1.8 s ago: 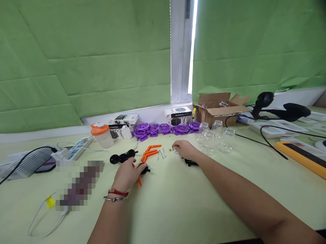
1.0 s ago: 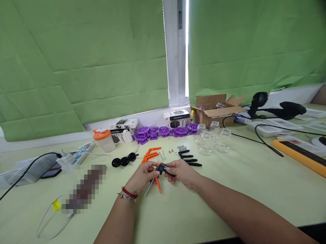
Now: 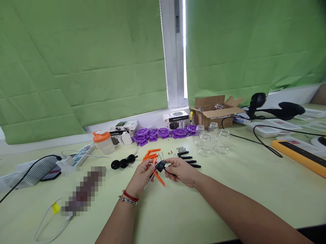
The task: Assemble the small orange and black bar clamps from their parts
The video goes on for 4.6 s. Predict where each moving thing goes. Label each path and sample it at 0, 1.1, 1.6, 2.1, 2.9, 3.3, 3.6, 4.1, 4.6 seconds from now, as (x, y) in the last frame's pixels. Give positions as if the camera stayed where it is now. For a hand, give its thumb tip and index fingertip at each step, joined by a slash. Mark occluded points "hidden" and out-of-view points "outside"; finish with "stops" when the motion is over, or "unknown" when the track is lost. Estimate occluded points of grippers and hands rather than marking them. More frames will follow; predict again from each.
black clamp body with metal rod: (160, 166) (159, 166) (156, 168) (162, 175) (161, 180) (162, 182) (160, 188) (144, 160) (158, 169)
orange clamp lever: (159, 178) (160, 181) (155, 182) (154, 193) (149, 195) (150, 194) (149, 192) (148, 174) (157, 186)
metal pivot pin: hidden (165, 165) (162, 168) (165, 167) (166, 182) (166, 180) (167, 176) (161, 165) hidden
left hand: (157, 165)/(159, 164) (163, 170)/(162, 162) (163, 170)/(162, 169) (167, 178)/(166, 178) (165, 177)/(162, 180) (165, 180)/(165, 182) (159, 187)/(165, 186) (149, 162)/(149, 155) (160, 178)/(160, 164)
right hand: (165, 169)/(161, 163) (162, 175)/(164, 173) (164, 171)/(166, 171) (163, 168)/(164, 168) (165, 178)/(162, 176) (165, 180)/(161, 176) (166, 167)/(168, 169) (161, 169)/(162, 170) (161, 168)/(160, 168)

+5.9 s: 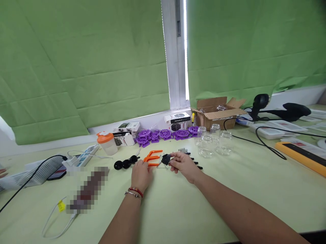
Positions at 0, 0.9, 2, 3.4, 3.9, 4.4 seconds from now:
black clamp body with metal rod: (166, 160) (119, 179) (120, 167) (116, 176) stops
left hand: (150, 167)/(149, 169) (119, 178)/(120, 177) (128, 166)/(121, 165) (154, 188)/(140, 174) (153, 188)/(140, 173) (151, 187)/(140, 173)
right hand: (170, 161)/(170, 157) (163, 188)/(157, 177) (163, 186)/(157, 175) unknown

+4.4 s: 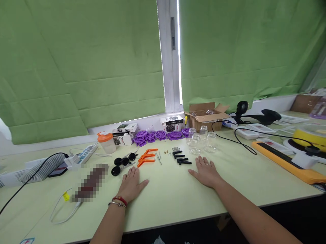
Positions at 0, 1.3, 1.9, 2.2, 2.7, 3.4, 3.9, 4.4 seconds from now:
black clamp body with metal rod: (116, 171) (116, 171) (116, 171) (116, 171) (116, 171) (117, 170) (121, 168) (145, 155)
small brass nut: hidden hidden hidden hidden hidden (170, 154) (165, 153) (164, 151)
left hand: (147, 180)/(138, 168) (145, 180)/(138, 169) (146, 178)/(137, 168) (146, 178)/(136, 167) (144, 176)/(134, 164) (118, 172)/(117, 166) (125, 168)/(122, 161) (149, 158)/(147, 150)
right hand: (190, 169)/(197, 159) (190, 151)/(200, 143) (195, 148)/(205, 138) (196, 157)/(204, 146) (195, 161)/(203, 150) (173, 150)/(172, 153) (167, 152)/(168, 152) (169, 147)/(170, 149)

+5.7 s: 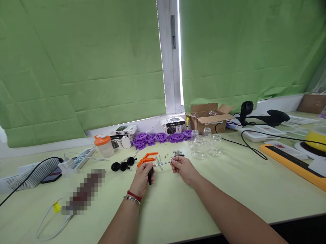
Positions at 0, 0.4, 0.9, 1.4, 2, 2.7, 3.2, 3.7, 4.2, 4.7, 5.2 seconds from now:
right hand: (171, 160)/(173, 162) (171, 162)/(172, 162) (171, 163)/(172, 162) (171, 163)/(172, 163) (171, 162)/(173, 166) stops

